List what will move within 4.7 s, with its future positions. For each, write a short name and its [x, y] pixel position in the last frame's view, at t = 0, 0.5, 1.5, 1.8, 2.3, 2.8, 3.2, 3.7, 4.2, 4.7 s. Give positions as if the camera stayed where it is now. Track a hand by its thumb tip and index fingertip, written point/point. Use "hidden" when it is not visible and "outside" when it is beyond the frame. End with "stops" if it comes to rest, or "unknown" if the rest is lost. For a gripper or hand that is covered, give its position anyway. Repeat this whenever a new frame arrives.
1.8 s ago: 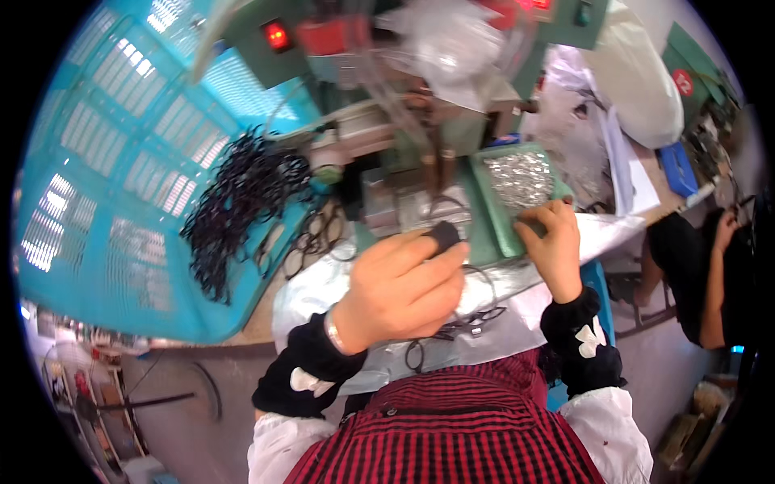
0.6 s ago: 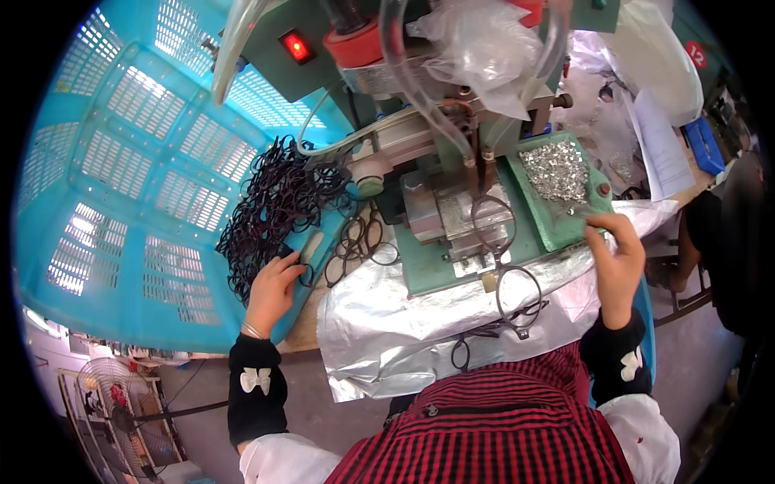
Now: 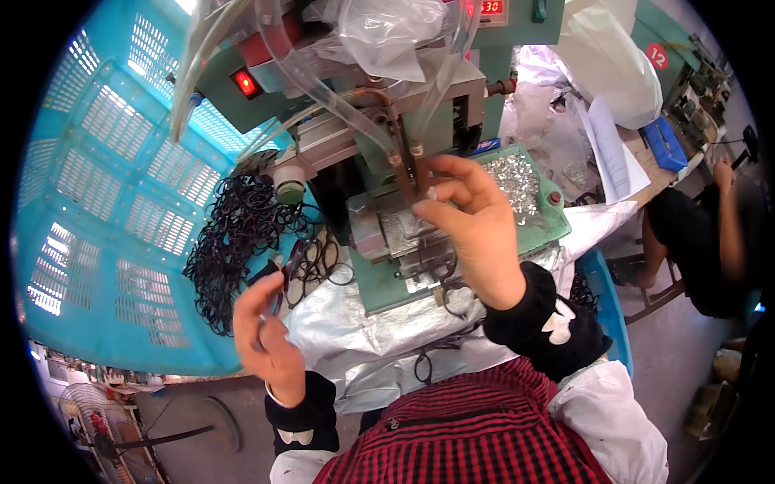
dark eyeglass frame: [446, 281] [491, 315] hidden hidden hidden hidden hidden hidden hidden hidden
dark eyeglass frame: [286, 273] [450, 262] [444, 275] [444, 275] [444, 275] [454, 276] [492, 338] stops
dark eyeglass frame: hidden hidden hidden [288, 260] [272, 285] [265, 201] [443, 270] [440, 264] [446, 274] [446, 274]
dark eyeglass frame: hidden hidden hidden hidden hidden hidden hidden hidden [318, 270] [291, 277]
left hand: [270, 310]/[282, 312] [486, 324]/[454, 312] [305, 263]/[303, 260] [287, 271]/[286, 267] [258, 286]/[264, 275] [254, 209]/[239, 192] [435, 292]/[440, 285] [429, 320]/[441, 306] [300, 291]/[307, 281] [297, 281]/[293, 277]
right hand: [420, 208]/[428, 165] [539, 178]/[544, 157] [510, 207]/[509, 197] [530, 229]/[532, 221] [511, 212]/[512, 204] [421, 203]/[436, 168] [488, 197]/[490, 153] [459, 194]/[463, 195] [490, 189]/[491, 184] [539, 236]/[538, 225]

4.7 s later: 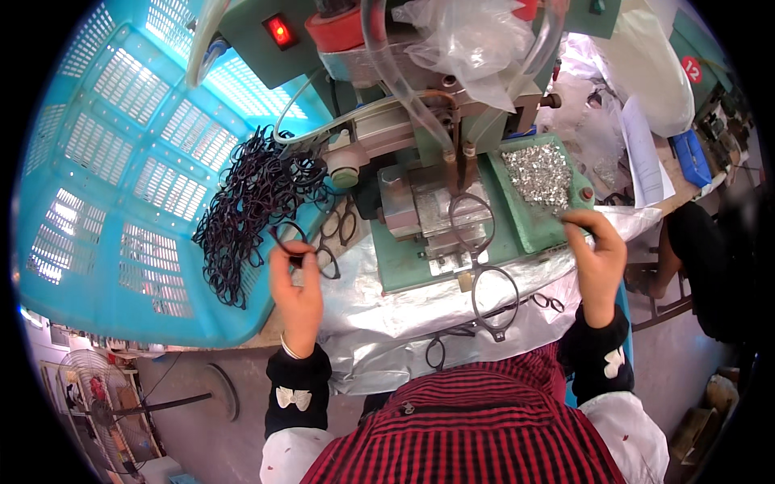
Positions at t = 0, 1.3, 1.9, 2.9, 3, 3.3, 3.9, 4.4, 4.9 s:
dark eyeglass frame: [308, 249] [482, 260] [476, 263] [476, 263] [476, 263] [496, 280] hidden hidden hidden
dark eyeglass frame: hidden hidden hidden [310, 252] [298, 245] [393, 320] [479, 259] stops
left hand: [313, 253]/[309, 249] [467, 279]/[475, 276] [243, 270]/[238, 262] [305, 249]/[321, 238] [299, 247]/[315, 229] [366, 303]/[416, 271] [466, 241]/[500, 261] [210, 300]/[201, 299] [288, 266]/[281, 261]
right hand: [570, 231]/[570, 219] [571, 210]/[573, 200] [561, 200]/[563, 189] [473, 191]/[486, 152] [472, 190]/[484, 151] [467, 207]/[478, 150] [569, 218]/[573, 212] [552, 197]/[552, 187] [585, 234]/[588, 222]

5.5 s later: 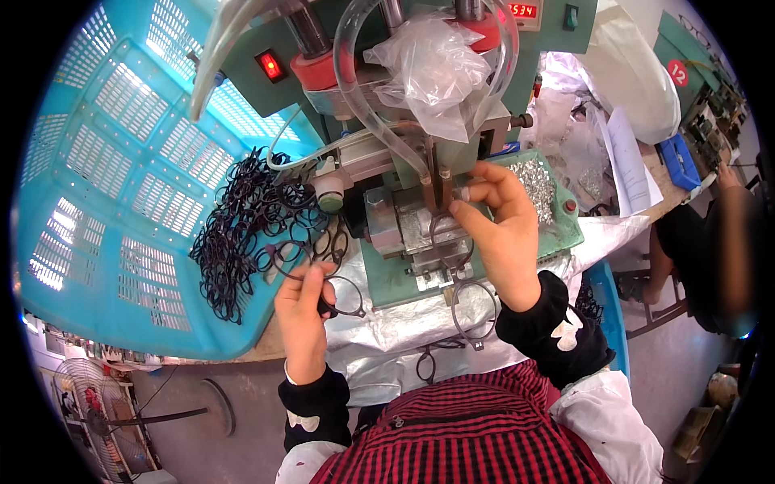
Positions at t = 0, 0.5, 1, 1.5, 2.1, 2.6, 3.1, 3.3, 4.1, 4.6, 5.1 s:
dark eyeglass frame: [317, 277] [459, 278] [459, 274] [458, 275] [458, 275] [458, 275] [458, 275] [458, 275] hidden hidden hidden
dark eyeglass frame: hidden hidden hidden hidden [274, 257] [260, 247] [454, 270] [463, 271] [457, 275] stops
dark eyeglass frame: hidden hidden hidden hidden hidden hidden hidden hidden hidden [281, 244] [306, 246]
left hand: [314, 268]/[328, 267] [452, 262]/[484, 285] [444, 274]/[473, 287] [234, 256]/[231, 252] [266, 259]/[269, 253] [253, 257]/[251, 250] [440, 291]/[439, 292] [461, 290]/[460, 292] [274, 256]/[264, 243] [272, 236]/[281, 233] [313, 249]/[318, 255]
right hand: [453, 211]/[463, 172] [506, 201]/[513, 155] [548, 229]/[553, 220] [530, 214]/[531, 205] [525, 233]/[524, 220] [448, 207]/[459, 164] [497, 206]/[500, 165] [550, 216]/[555, 194] [526, 198]/[529, 196] [553, 228]/[554, 219] [453, 207]/[462, 172]

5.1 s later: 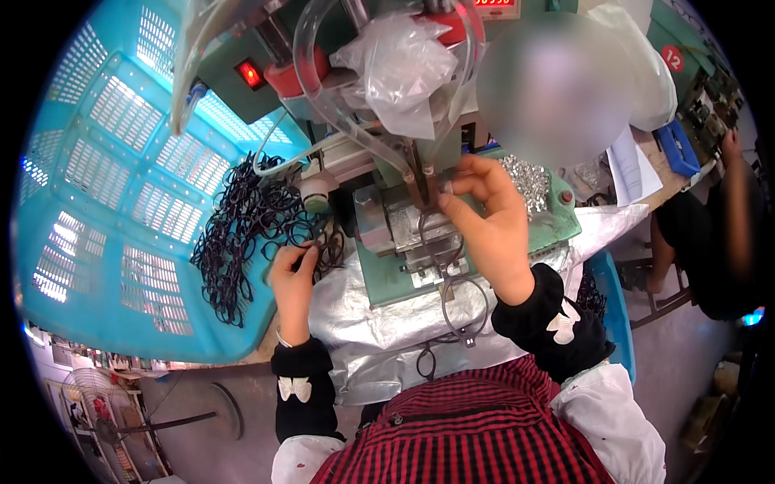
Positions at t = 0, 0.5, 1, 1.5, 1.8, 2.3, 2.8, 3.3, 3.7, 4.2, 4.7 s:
dark eyeglass frame: [303, 247] [444, 315] [452, 268] [450, 271] [450, 271] [450, 271] [469, 291] hidden hidden hidden hidden
dark eyeglass frame: hidden hidden hidden hidden [286, 250] [324, 260] [305, 326] [456, 267] [450, 272] stops
dark eyeglass frame: hidden hidden hidden hidden hidden hidden hidden hidden hidden [282, 250] [307, 251]
left hand: [309, 249]/[315, 255] [410, 284]/[432, 294] [435, 261]/[457, 271] [369, 482]/[412, 474] [301, 252]/[306, 265] [316, 259]/[327, 264] [302, 332]/[317, 297] [443, 253]/[464, 268] [268, 316]/[265, 311] [280, 256]/[277, 252] [306, 253]/[303, 252]
right hand: [443, 203]/[451, 168] [467, 205]/[469, 153] [545, 219]/[548, 211] [529, 206]/[530, 199] [550, 218]/[551, 209] [451, 197]/[458, 160] [435, 211]/[449, 156] [531, 218]/[539, 201] [522, 194]/[522, 190] [558, 220]/[557, 212] [442, 197]/[449, 162]

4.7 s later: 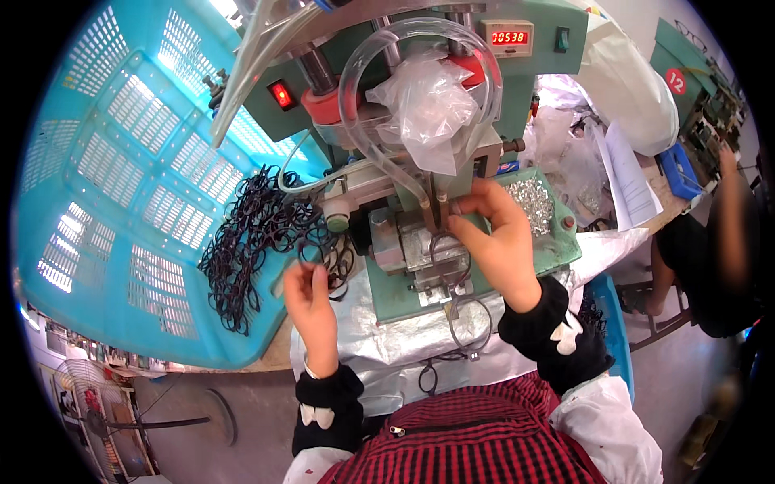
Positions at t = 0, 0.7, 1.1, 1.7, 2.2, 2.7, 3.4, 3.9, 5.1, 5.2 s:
dark eyeglass frame: [320, 266] [403, 292] [459, 290] [457, 297] [457, 297] [457, 297] [457, 297] hidden hidden hidden
dark eyeglass frame: hidden hidden hidden hidden hidden [300, 271] [459, 288] [454, 292] stops
left hand: [318, 268]/[315, 266] [407, 291]/[406, 280] [454, 308]/[459, 305] [309, 224]/[299, 220] [289, 268]/[288, 272] [299, 274]/[298, 271] [454, 307]/[462, 302] [251, 295]/[246, 285] [249, 217]/[247, 213] [260, 242]/[254, 234]
right hand: [452, 221]/[460, 188] [475, 244]/[476, 191] [543, 247]/[546, 240] [534, 204]/[531, 193] [563, 262]/[561, 253] [456, 229]/[468, 189] [543, 238]/[547, 218] [534, 221]/[530, 213] [459, 225]/[470, 189] [455, 225]/[467, 184]

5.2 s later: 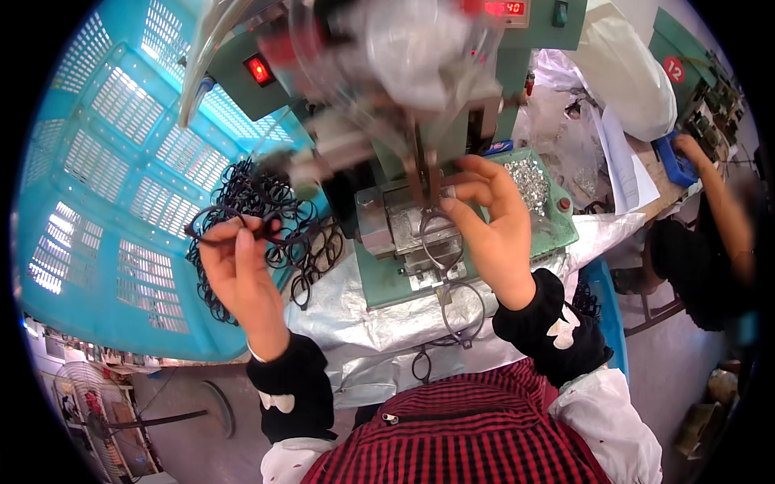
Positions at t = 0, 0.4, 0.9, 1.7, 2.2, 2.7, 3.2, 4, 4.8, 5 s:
dark eyeglass frame: [240, 226] [428, 262] [454, 273] [449, 277] [449, 277] [471, 293] hidden hidden hidden hidden
dark eyeglass frame: hidden hidden hidden hidden [295, 240] [404, 322] [254, 278] [254, 185] [459, 273] [459, 273]
left hand: [242, 229]/[236, 220] [415, 284]/[418, 285] [444, 311]/[453, 298] [277, 222]/[273, 226] [277, 241]/[288, 236] [373, 286]/[417, 291] [242, 295]/[281, 235] [256, 188]/[268, 157] [406, 294]/[417, 291] [285, 211]/[283, 211]
right hand: [447, 205]/[459, 162] [492, 215]/[495, 166] [536, 225]/[539, 222] [564, 241]/[568, 232] [444, 204]/[453, 168] [436, 214]/[445, 164] [453, 197]/[450, 184] [435, 208]/[458, 149] [519, 199]/[523, 198] [519, 198]/[520, 194]

